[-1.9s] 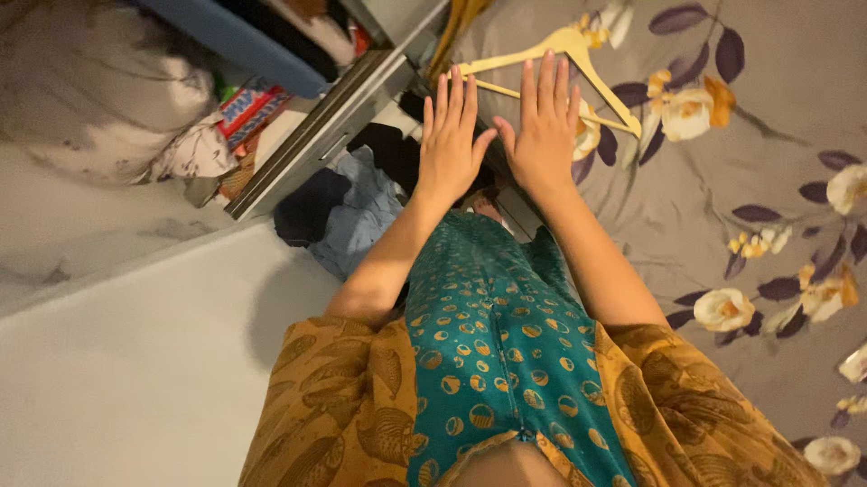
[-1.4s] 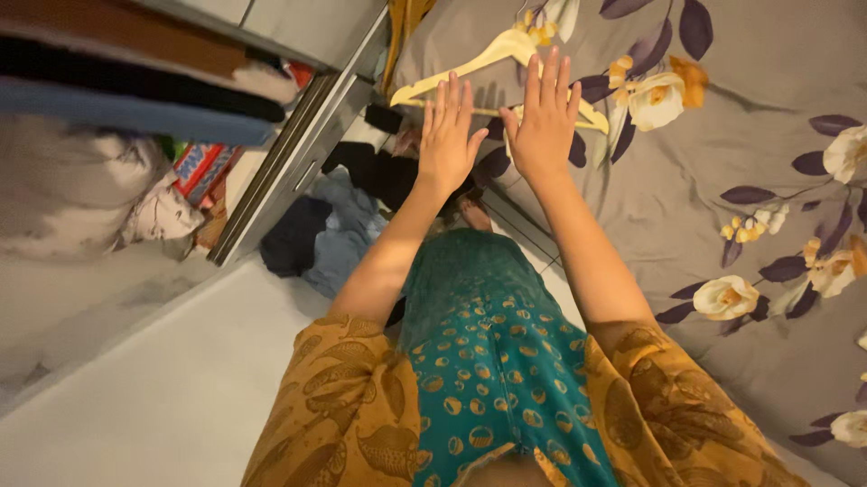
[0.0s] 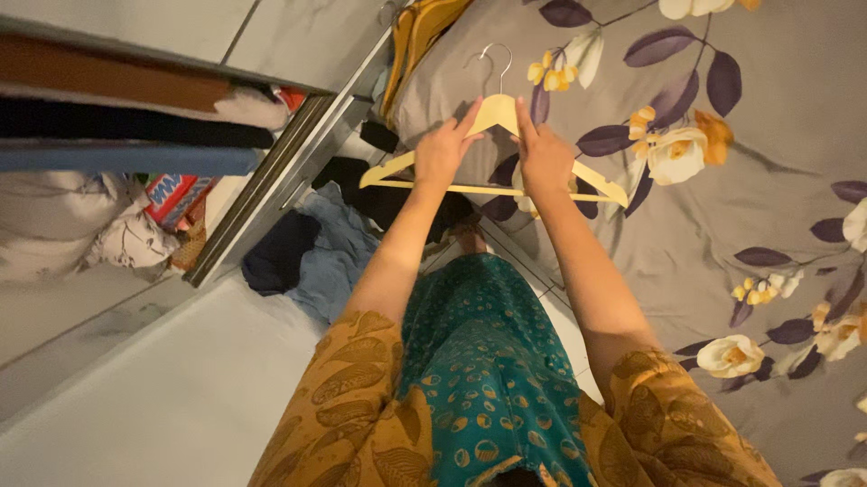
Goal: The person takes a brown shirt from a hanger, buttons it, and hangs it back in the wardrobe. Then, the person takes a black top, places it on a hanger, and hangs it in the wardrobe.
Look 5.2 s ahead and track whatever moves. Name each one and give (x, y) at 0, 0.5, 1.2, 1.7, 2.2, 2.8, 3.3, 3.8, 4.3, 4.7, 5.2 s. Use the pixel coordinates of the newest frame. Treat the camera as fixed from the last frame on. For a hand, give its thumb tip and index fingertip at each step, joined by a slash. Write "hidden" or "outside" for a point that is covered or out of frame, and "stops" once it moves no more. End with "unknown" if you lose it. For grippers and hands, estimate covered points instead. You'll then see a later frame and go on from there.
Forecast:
light wooden hanger: (496, 138) (458, 194) (409, 267) (392, 282) (300, 256) (189, 242) (54, 260) (54, 236) (79, 228) (89, 223) (96, 224)
left hand: (481, 138)/(480, 99) (438, 200)/(415, 155) (388, 279)/(344, 239) (369, 296)/(317, 264) (280, 274)/(214, 244) (183, 277)/(90, 255) (61, 306)/outside (54, 308)/outside (71, 298)/(7, 277) (79, 287)/(14, 269) (86, 283)/(27, 263)
right hand: (513, 139)/(520, 99) (474, 192)/(474, 137) (425, 264)/(404, 210) (409, 274)/(371, 227) (311, 243)/(246, 196) (216, 222)/(112, 173) (127, 217)/(5, 185) (137, 203)/(16, 169) (162, 209)/(55, 162) (168, 205)/(69, 159) (169, 208)/(78, 163)

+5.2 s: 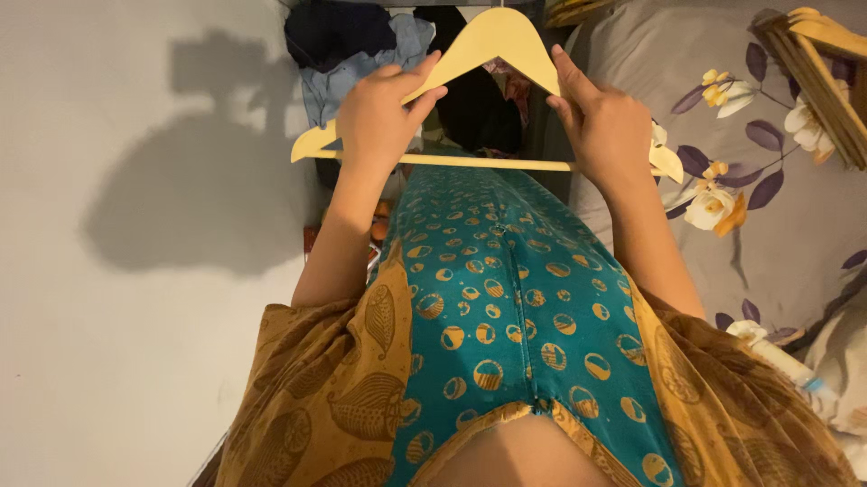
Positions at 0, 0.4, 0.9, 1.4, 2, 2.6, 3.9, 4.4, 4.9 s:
light wooden hanger: (496, 70) (499, 76) (525, 91) (536, 129) (511, 122) (527, 94) (531, 160) (525, 167) (594, 180)
black top: (477, 106) (477, 106) (477, 106) (477, 106) (477, 106) (477, 106) (501, 167) (511, 199) (504, 158)
left hand: (443, 91)/(435, 52) (447, 93)/(439, 54) (476, 114)/(470, 74) (498, 145)/(493, 116) (492, 151)/(493, 127) (501, 161)/(511, 152) (476, 171)/(488, 167) (471, 172)/(488, 168) (449, 112)/(479, 95)
right hand: (547, 101)/(557, 46) (551, 102)/(560, 46) (546, 103)/(571, 33) (549, 136)/(571, 84) (525, 123)/(540, 93) (543, 90)/(562, 62) (557, 162)/(566, 154) (553, 169)/(566, 162) (626, 157)/(634, 142)

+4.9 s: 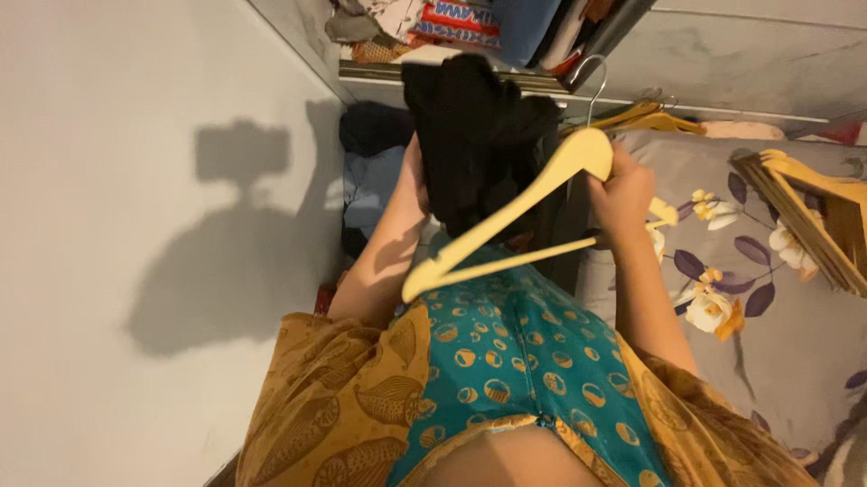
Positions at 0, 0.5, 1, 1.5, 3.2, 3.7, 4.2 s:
light wooden hanger: (558, 189) (580, 165) (601, 150) (562, 169) (559, 160) (544, 168) (517, 174)
black top: (477, 142) (505, 139) (495, 111) (520, 125) hidden hidden (602, 104)
left hand: (430, 119)/(458, 109) (487, 138)/(485, 110) (479, 102)/(467, 50) (516, 124)/(493, 51) unknown
right hand: (587, 170)/(594, 156) (595, 152)/(617, 137) (628, 131)/(652, 129) (573, 126)/(633, 74) (599, 118)/(652, 95) (561, 126)/(599, 110) (520, 125)/(565, 91)

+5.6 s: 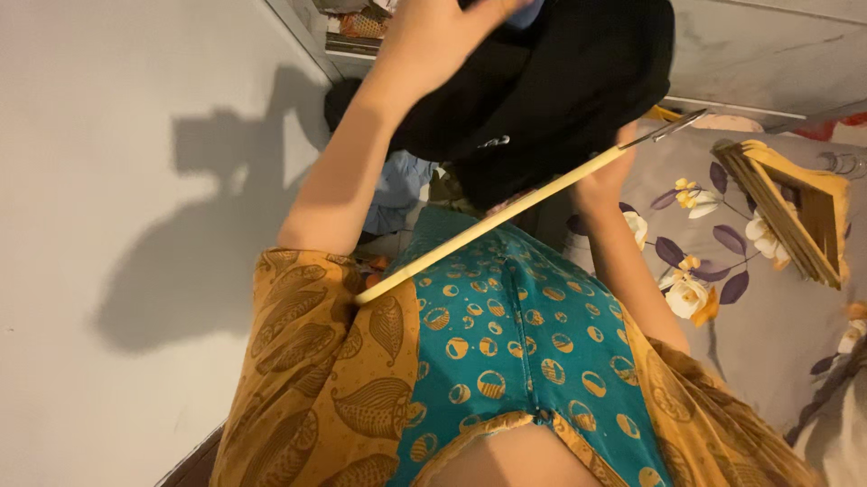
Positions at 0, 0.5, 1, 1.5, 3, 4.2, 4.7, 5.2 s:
light wooden hanger: (549, 189) (518, 171) (542, 166) (553, 167) (476, 160) (457, 118) (439, 104) (420, 88)
black top: (555, 88) (550, 96) (500, 112) (450, 108) (462, 142) (487, 96) (506, 99) (499, 84)
left hand: (518, 22)/(490, 15) (531, 165)/(543, 99) (505, 97)/(505, 93) (503, 82)/(491, 65) (484, 137)/(498, 74) (437, 63)/(453, 9) (432, 42)/(443, 0) (396, 44)/(398, 15)
right hand: (569, 142)/(603, 101) (524, 157)/(554, 102) (533, 167)/(578, 103) (536, 158)/(575, 154) (544, 181)/(522, 116) unknown

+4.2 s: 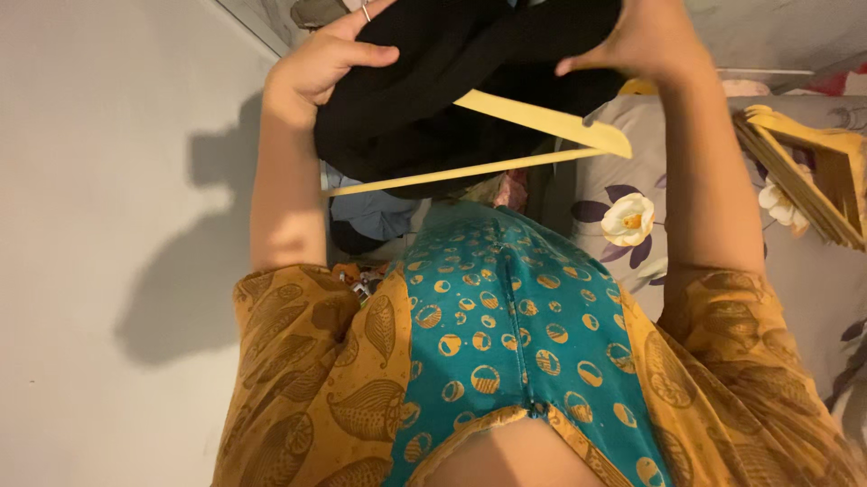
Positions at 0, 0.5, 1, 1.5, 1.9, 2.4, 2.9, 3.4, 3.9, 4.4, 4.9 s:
light wooden hanger: (427, 111) (406, 100) (387, 86) (397, 84) (399, 84) (462, 87) (583, 58) (579, 47) outside outside (662, 8)
black top: (454, 84) (475, 84) (464, 69) (492, 82) (473, 99) (473, 130) (550, 104) (565, 69) (546, 65) (552, 91) (535, 92)
left hand: (395, 59)/outside (386, 38)/outside (354, 45)/(353, 15) (349, 43)/(351, 8) (359, 99)/(372, 77) (434, 106)/(464, 37) (373, 141)/(405, 45) (446, 28)/outside outside (399, 107)/(397, 99) (402, 44)/(345, 14)

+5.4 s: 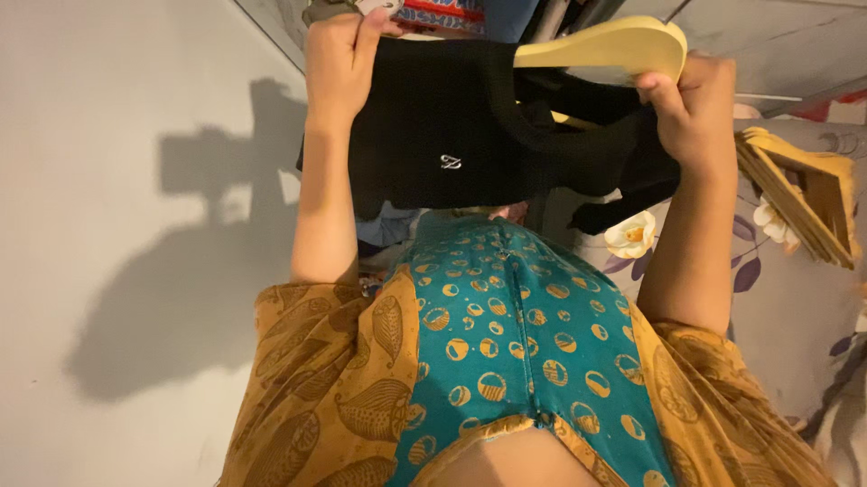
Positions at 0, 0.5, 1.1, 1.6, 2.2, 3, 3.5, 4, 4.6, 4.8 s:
light wooden hanger: (616, 65) (530, 78) (497, 67) (477, 83) (514, 90) (509, 130) (509, 130) (508, 134) (502, 127) (501, 121)
black top: (494, 135) (499, 151) (467, 159) (480, 164) (510, 171) (505, 201) (504, 200) (505, 208) stops
left hand: (378, 16)/(390, 29) (476, 96)/(469, 70) (465, 90)/(442, 69) (447, 117)/(429, 101) (439, 132)/(408, 119) (470, 159)/(448, 156) (473, 162)/(443, 163) (472, 163)/(439, 166) (466, 161)/(439, 157) (464, 158)/(440, 149)
right hand: (645, 68)/(648, 96) (558, 91)/(575, 80) (495, 136)/(510, 118) (546, 112)/(575, 91) (564, 128)/(611, 130) (531, 149)/(570, 149) (533, 151)/(571, 157) (531, 153)/(571, 158) (526, 151)/(566, 151) (525, 146)/(563, 148)

